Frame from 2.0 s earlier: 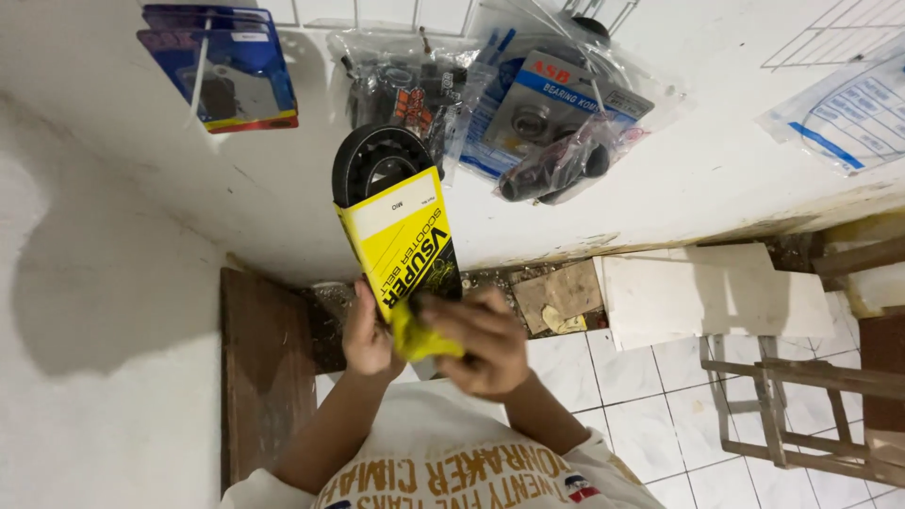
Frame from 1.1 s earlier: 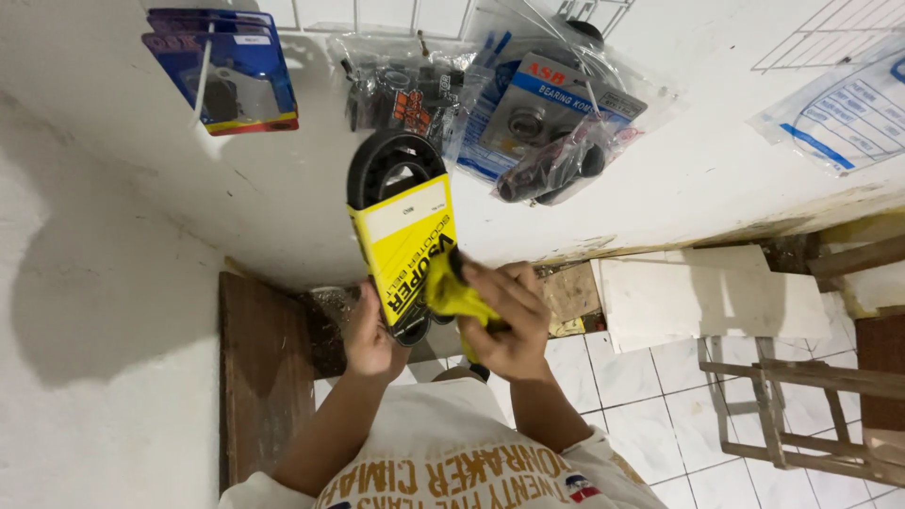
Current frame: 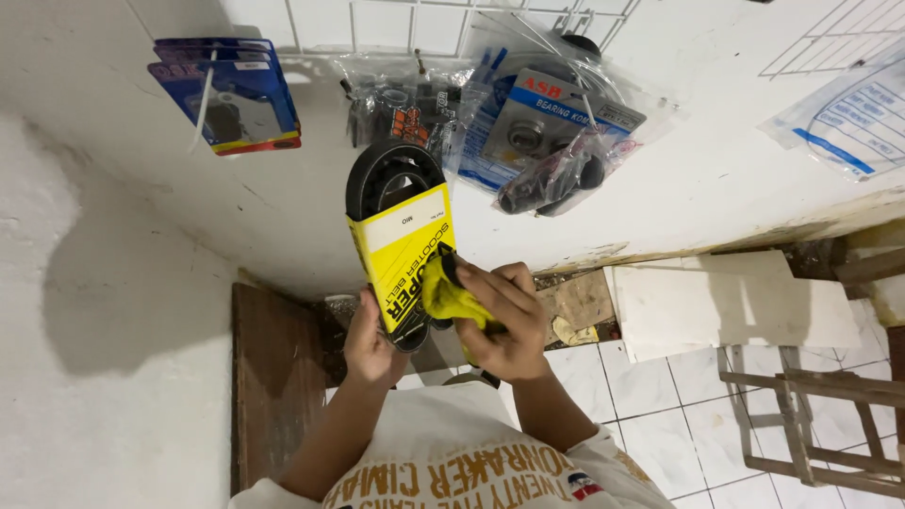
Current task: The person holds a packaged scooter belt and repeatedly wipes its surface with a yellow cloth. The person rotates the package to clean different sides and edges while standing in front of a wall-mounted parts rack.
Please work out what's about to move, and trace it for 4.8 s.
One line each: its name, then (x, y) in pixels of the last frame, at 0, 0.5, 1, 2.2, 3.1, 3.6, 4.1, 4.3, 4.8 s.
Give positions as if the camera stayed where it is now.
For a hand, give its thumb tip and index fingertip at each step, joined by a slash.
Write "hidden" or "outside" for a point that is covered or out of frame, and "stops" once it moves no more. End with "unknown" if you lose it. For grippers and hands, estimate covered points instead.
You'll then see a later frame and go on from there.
scooter belt in yellow sleeve: (404, 245) (413, 250) (414, 252) (430, 275) (448, 286) (448, 283) (438, 275) (427, 266) (421, 263)
yellow cloth: (451, 296) (456, 300) (418, 332) (492, 293) (505, 298) (471, 314) (457, 297) (449, 298) (445, 261)
left hand: (358, 291)/(401, 265) (369, 294)/(410, 278) (369, 293)/(412, 273) (406, 335)/(415, 308) (407, 337)/(436, 315) (399, 328)/(438, 309) (394, 325)/(417, 304) (383, 317)/(416, 300) (374, 305)/(409, 290)
right hand: (461, 317)/(458, 275) (466, 323)/(467, 281) (432, 352)/(425, 316) (496, 314)/(507, 266) (511, 317)/(525, 266) (482, 339)/(493, 296) (471, 324)/(478, 278) (462, 323)/(469, 278) (457, 287)/(467, 234)

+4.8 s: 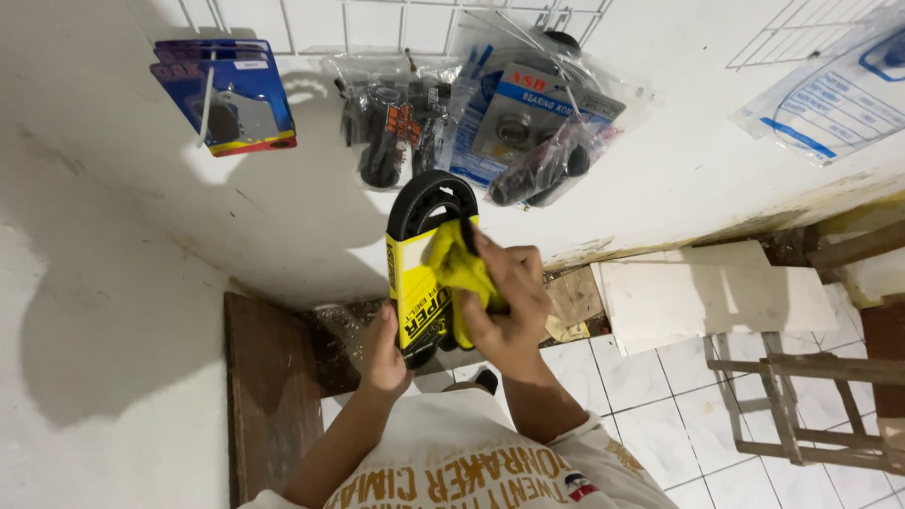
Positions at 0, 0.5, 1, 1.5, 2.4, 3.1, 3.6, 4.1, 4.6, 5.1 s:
scooter belt in yellow sleeve: (430, 269) (436, 265) (431, 269) (441, 262) (441, 280) (448, 276) (447, 276) (446, 289) (449, 277) (455, 288)
yellow cloth: (461, 266) (414, 297) (490, 245) (429, 281) (460, 245) (510, 251) (440, 285) (496, 240) (506, 271) (479, 268)
left hand: (385, 312)/(420, 295) (403, 315)/(416, 284) (385, 306)/(424, 292) (393, 305)/(417, 283) (399, 307)/(431, 295) (402, 308)/(438, 296) (403, 310)/(433, 298) (402, 317)/(437, 306) (401, 308)/(439, 296) (413, 317)/(441, 301)
right hand: (473, 290)/(483, 238) (431, 318)/(432, 271) (495, 262)/(508, 211) (449, 298)/(449, 253) (470, 273)/(477, 219) (514, 270)/(528, 218) (457, 307)/(459, 268) (500, 267)/(515, 214) (515, 293)/(525, 242) (489, 289)/(501, 246)

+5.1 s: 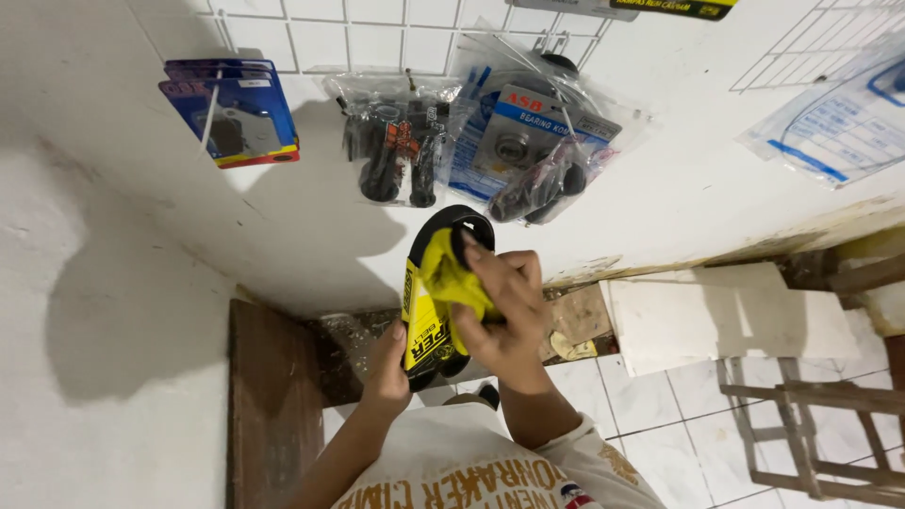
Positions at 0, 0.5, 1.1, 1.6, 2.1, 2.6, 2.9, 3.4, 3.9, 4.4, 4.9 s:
scooter belt in yellow sleeve: (441, 298) (428, 290) (406, 294) (424, 288) (422, 282) (419, 280) (413, 288) (420, 281) (409, 279) (407, 278) (404, 273)
yellow cloth: (452, 277) (394, 317) (457, 268) (410, 292) (396, 294) (396, 306) (435, 277) (383, 346) (404, 319) (451, 280) (420, 311)
left hand: (398, 326)/(427, 311) (376, 330)/(405, 306) (383, 342)/(395, 323) (384, 323)/(410, 306) (378, 323)/(401, 304) (381, 321)/(402, 305) (374, 321)/(407, 313) (389, 329)/(402, 312) (365, 321)/(395, 306) (385, 329)/(394, 303) (399, 331)/(392, 303)
right hand: (463, 299)/(473, 256) (405, 342)/(402, 301) (462, 288)/(473, 234) (419, 316)/(427, 265) (403, 319)/(412, 269) (409, 327)/(409, 284) (437, 306)/(445, 263) (398, 363)/(392, 324) (419, 340)/(421, 295) (456, 302)/(465, 255) (432, 338)/(427, 301)

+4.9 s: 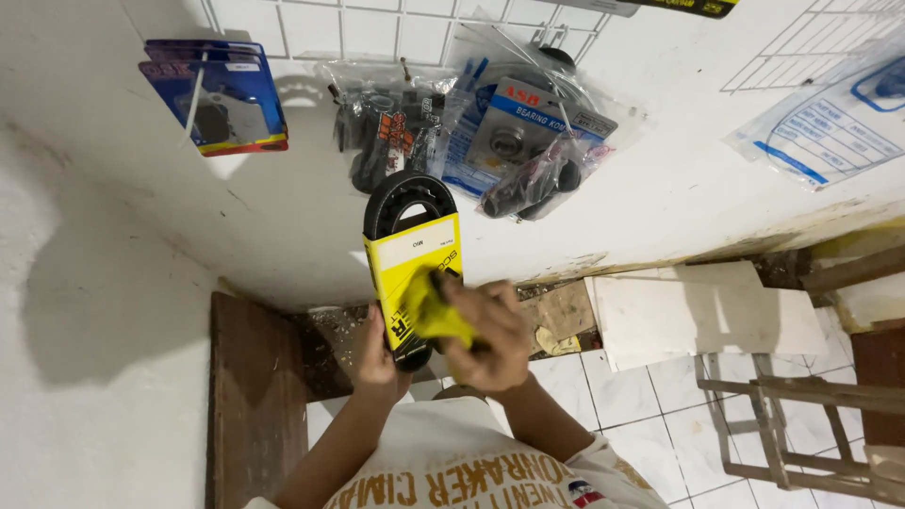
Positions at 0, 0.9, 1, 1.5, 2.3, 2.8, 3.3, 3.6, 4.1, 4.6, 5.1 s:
scooter belt in yellow sleeve: (416, 270) (410, 261) (405, 255) (385, 249) (371, 246) (394, 246) (410, 242) (403, 238) (377, 241) (373, 247) (380, 247)
yellow cloth: (437, 308) (478, 290) (459, 307) (461, 293) (455, 295) (433, 359) (491, 309) (459, 336) (460, 301) (463, 293) (436, 338)
left hand: (412, 328)/(403, 300) (397, 319)/(409, 287) (384, 313)/(409, 283) (347, 298)/(390, 270) (336, 296)/(382, 266) (360, 302)/(401, 270) (384, 292)/(426, 254) (372, 294)/(418, 263) (349, 294)/(392, 259) (341, 302)/(388, 264) (346, 304)/(392, 266)
right hand: (448, 336)/(445, 297) (483, 312)/(490, 263) (464, 322)/(470, 277) (464, 318)/(466, 271) (458, 317)/(462, 269) (447, 371)/(440, 337) (502, 320)/(502, 277) (472, 353)/(468, 311) (466, 317)/(471, 273) (467, 312)/(470, 266) (443, 354)/(439, 313)

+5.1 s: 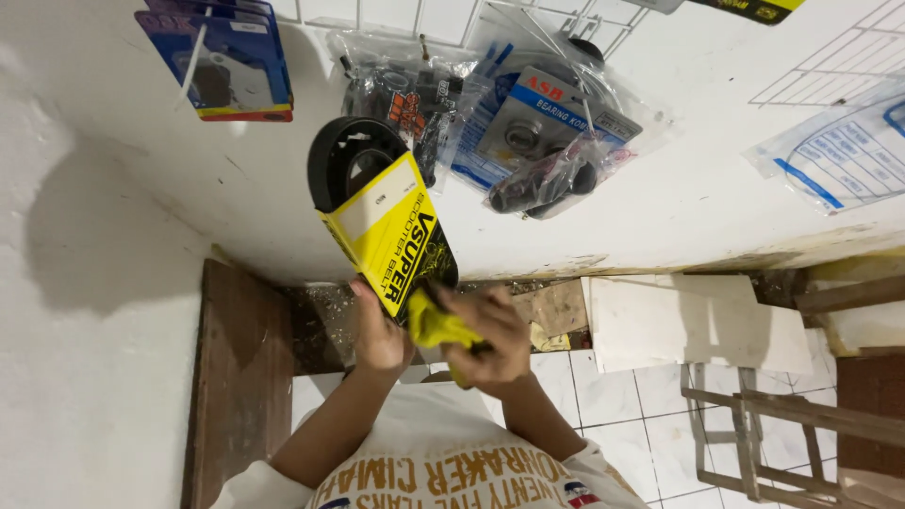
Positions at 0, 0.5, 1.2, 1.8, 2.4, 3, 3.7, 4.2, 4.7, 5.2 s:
scooter belt in yellow sleeve: (386, 225) (377, 219) (373, 227) (393, 232) (385, 231) (394, 236) (432, 235) (411, 236) (397, 249) (419, 243)
yellow cloth: (438, 325) (421, 326) (459, 284) (478, 302) (471, 297) (468, 305) (500, 332) (494, 319) (486, 318) (472, 348)
left hand: (346, 282)/(396, 245) (339, 274)/(389, 242) (331, 280)/(381, 247) (413, 306)/(397, 263) (347, 287)/(399, 250) (364, 294)/(408, 266) (396, 293)/(446, 253) (377, 297)/(420, 253) (353, 304)/(405, 265) (382, 300)/(434, 267)
right hand: (444, 341)/(444, 300) (436, 340)/(436, 295) (462, 303)/(470, 253) (479, 323)/(485, 279) (475, 314)/(482, 268) (478, 325)/(479, 280) (506, 342)/(516, 303) (499, 337)/(508, 293) (487, 336)/(494, 294) (472, 368)/(477, 328)

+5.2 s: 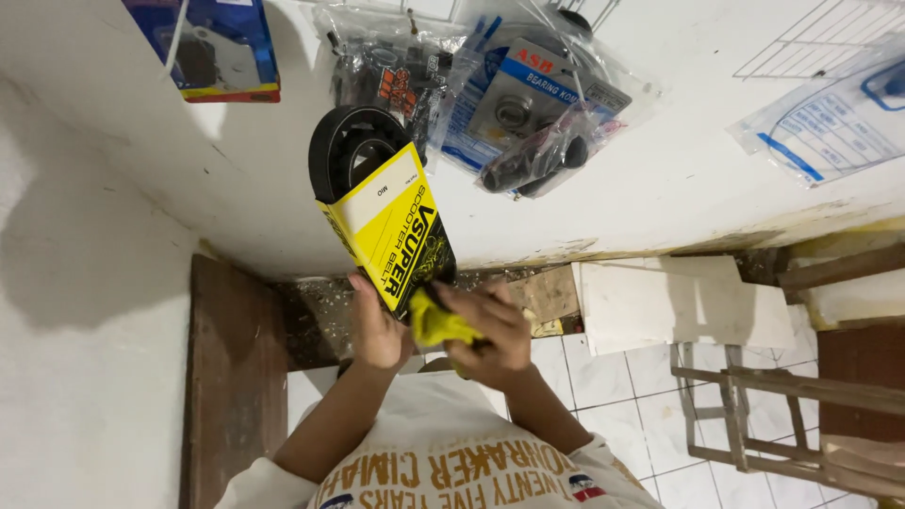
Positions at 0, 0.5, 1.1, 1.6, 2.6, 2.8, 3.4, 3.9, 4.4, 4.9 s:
scooter belt in yellow sleeve: (386, 218) (429, 223) (431, 218) (422, 225) (441, 231) (442, 237) (462, 306) (438, 278) (428, 256) (406, 225)
yellow cloth: (440, 321) (537, 267) (454, 338) (437, 332) (489, 241) (514, 201) (465, 220) (507, 195) (507, 212) (415, 306)
left hand: (348, 276)/(404, 243) (380, 262)/(442, 216) (425, 250)/(406, 203) (415, 250)/(406, 205) (429, 265)/(424, 211) (428, 278)/(428, 224) (431, 336)/(451, 293) (416, 300)/(429, 259) (410, 273)/(417, 233) (391, 250)/(386, 206)
right hand: (441, 341)/(444, 299) (542, 281)/(554, 235) (465, 359)/(468, 320) (458, 345)/(450, 303) (489, 273)/(492, 222) (521, 215)/(529, 161) (487, 223)/(469, 181) (535, 201)/(507, 156) (521, 231)/(521, 173) (432, 325)/(436, 278)

